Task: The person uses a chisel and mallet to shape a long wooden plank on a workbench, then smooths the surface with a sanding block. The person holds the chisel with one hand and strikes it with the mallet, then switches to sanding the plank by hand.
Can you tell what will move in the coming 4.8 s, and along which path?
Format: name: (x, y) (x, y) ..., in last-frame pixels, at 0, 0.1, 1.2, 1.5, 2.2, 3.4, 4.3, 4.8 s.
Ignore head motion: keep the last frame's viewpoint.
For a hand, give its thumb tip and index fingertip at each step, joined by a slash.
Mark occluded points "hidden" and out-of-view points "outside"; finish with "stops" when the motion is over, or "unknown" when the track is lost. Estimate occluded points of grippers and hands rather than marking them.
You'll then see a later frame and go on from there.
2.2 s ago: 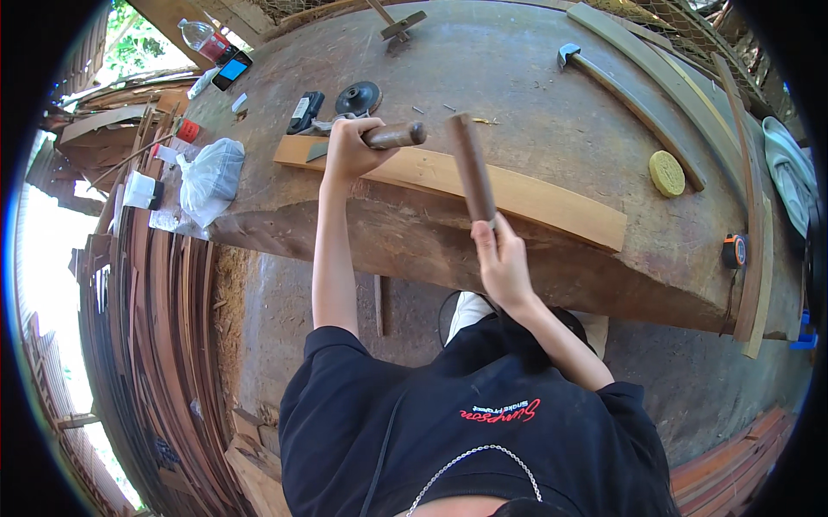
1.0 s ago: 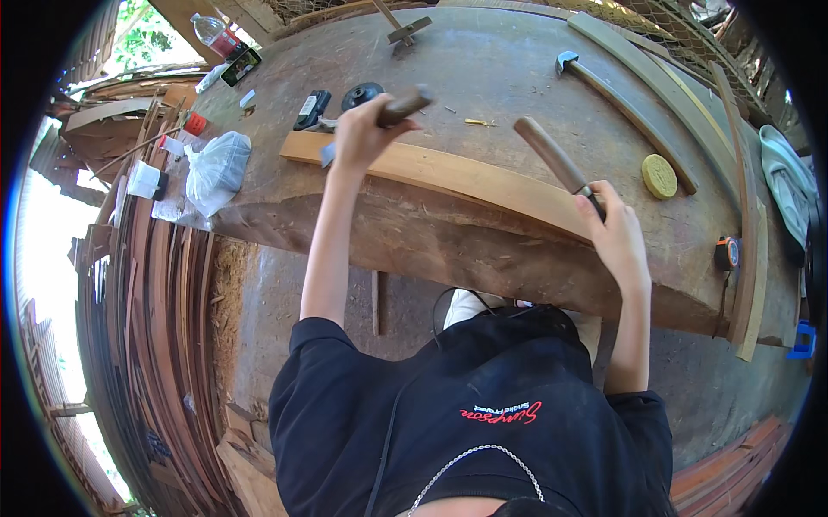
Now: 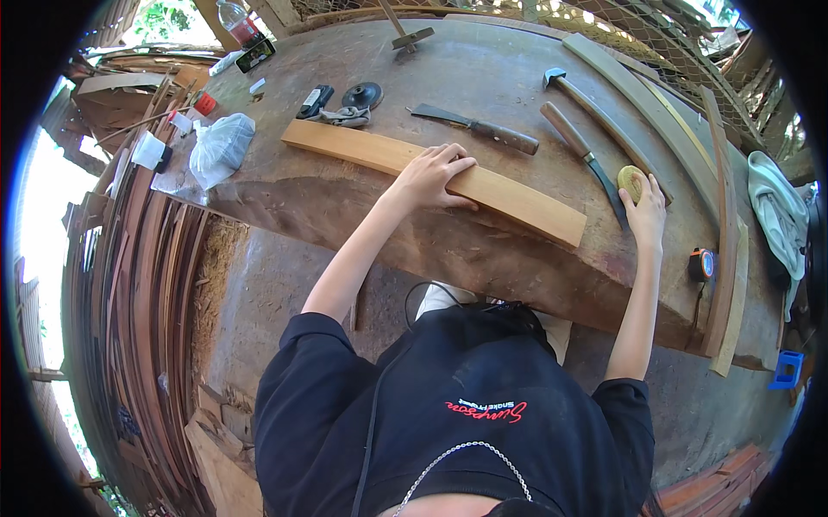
long light wooden plank: (440, 173) (447, 179) (464, 188) stops
round yellow sanding pad: (633, 184) (631, 182) (570, 212) (454, 176) (433, 169) (510, 193) (345, 143) (428, 167)
left hand: (474, 206)/(474, 163) (484, 215)/(486, 170) (577, 221)/(576, 183) (471, 179)/(462, 150) (438, 174)/(443, 152) (519, 200)/(523, 179) (364, 134)/(337, 126) (440, 169)/(418, 144)
right hand: (622, 191)/(638, 173) (626, 185)/(636, 170) (592, 215)/(590, 207) stops

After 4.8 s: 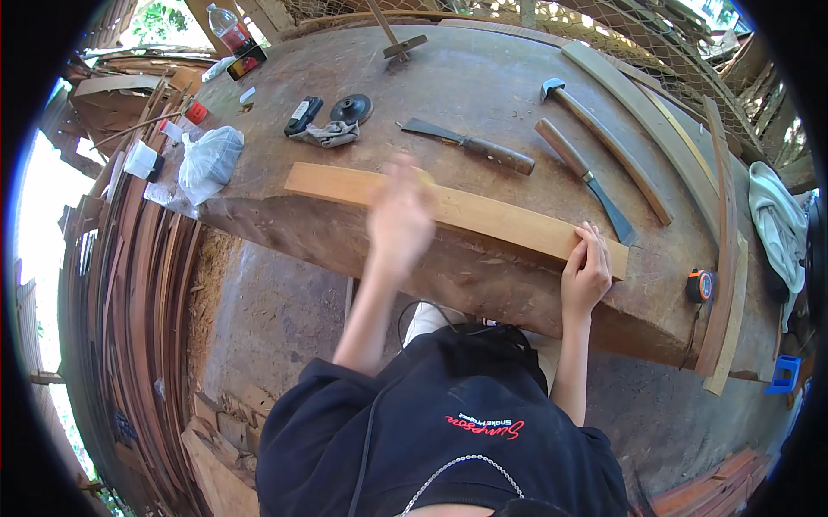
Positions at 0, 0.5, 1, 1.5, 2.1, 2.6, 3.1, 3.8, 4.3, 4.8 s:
round yellow sanding pad: (414, 190) (478, 217) (446, 204) (358, 174) (335, 172) (292, 168) (309, 179) (311, 177) (433, 215) (424, 195)
left hand: (428, 189)/(406, 161) (506, 231)/(484, 191) (475, 212)/(444, 177) (370, 172)/(353, 153) (348, 168)/(338, 157) (296, 169)/(289, 157) (324, 175)/(315, 161) (318, 183)/(313, 166) (438, 223)/(444, 200) (444, 202)/(444, 182)

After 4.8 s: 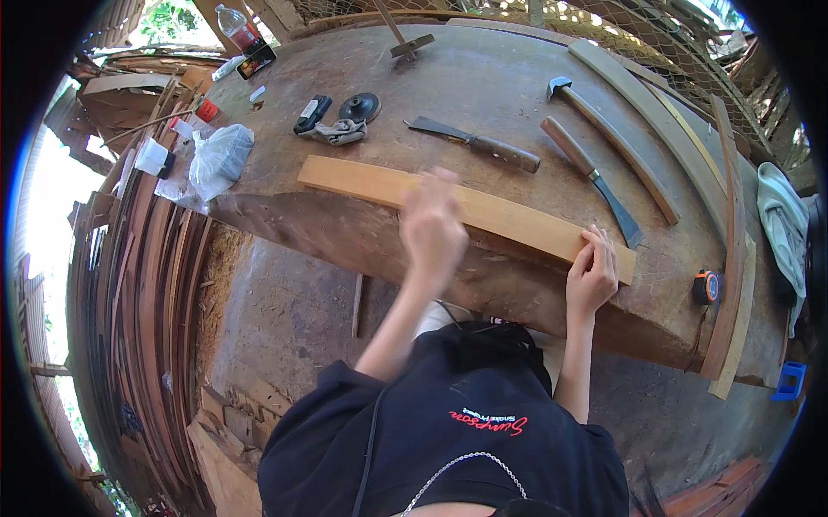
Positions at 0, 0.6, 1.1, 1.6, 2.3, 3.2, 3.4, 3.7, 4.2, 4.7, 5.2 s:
round yellow sanding pad: (433, 191) (407, 171) (335, 157) (376, 166) (389, 180) (318, 171) (432, 200) (338, 168) (431, 202) (335, 175) (314, 173)
left hand: (453, 199)/(453, 179) (413, 170)/(414, 156) (351, 151)/(354, 147) (400, 173)/(396, 155) (400, 193)/(411, 175) (324, 163)/(320, 154) (446, 208)/(443, 181) (348, 168)/(343, 153) (454, 215)/(448, 189) (349, 172)/(335, 159) (317, 172)/(318, 162)

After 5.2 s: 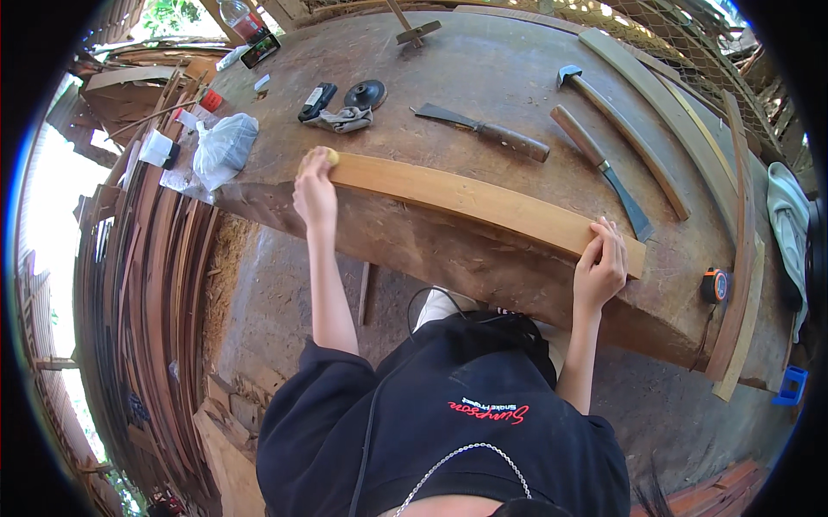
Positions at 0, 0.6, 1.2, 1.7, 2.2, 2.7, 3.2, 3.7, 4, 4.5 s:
round yellow sanding pad: (321, 160) (396, 168) (484, 202) (426, 174) (337, 157) (468, 189) (455, 176) (324, 156) (451, 184) (357, 157)
left hand: (324, 159)/(325, 149) (395, 178)/(406, 167) (477, 218)/(499, 204) (435, 185)/(441, 171) (346, 159)/(352, 152) (468, 208)/(485, 193) (465, 193)/(477, 177) (331, 159)/(333, 150) (459, 202)/(469, 185) (363, 161)/(364, 152)

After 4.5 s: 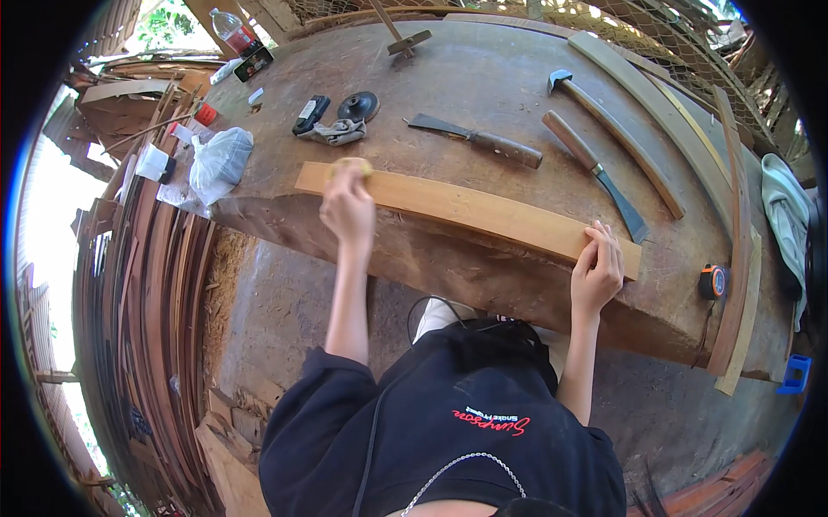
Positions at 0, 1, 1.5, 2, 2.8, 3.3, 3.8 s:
round yellow sanding pad: (351, 171) (491, 220) (421, 176) (323, 167) (419, 190) (338, 170) (330, 166)
left hand: (357, 174)/(357, 165) (490, 232)/(508, 218) (426, 187)/(434, 171) (328, 169)/(330, 163) (422, 199)/(427, 183) (349, 171)/(350, 161) (340, 170)/(340, 160)

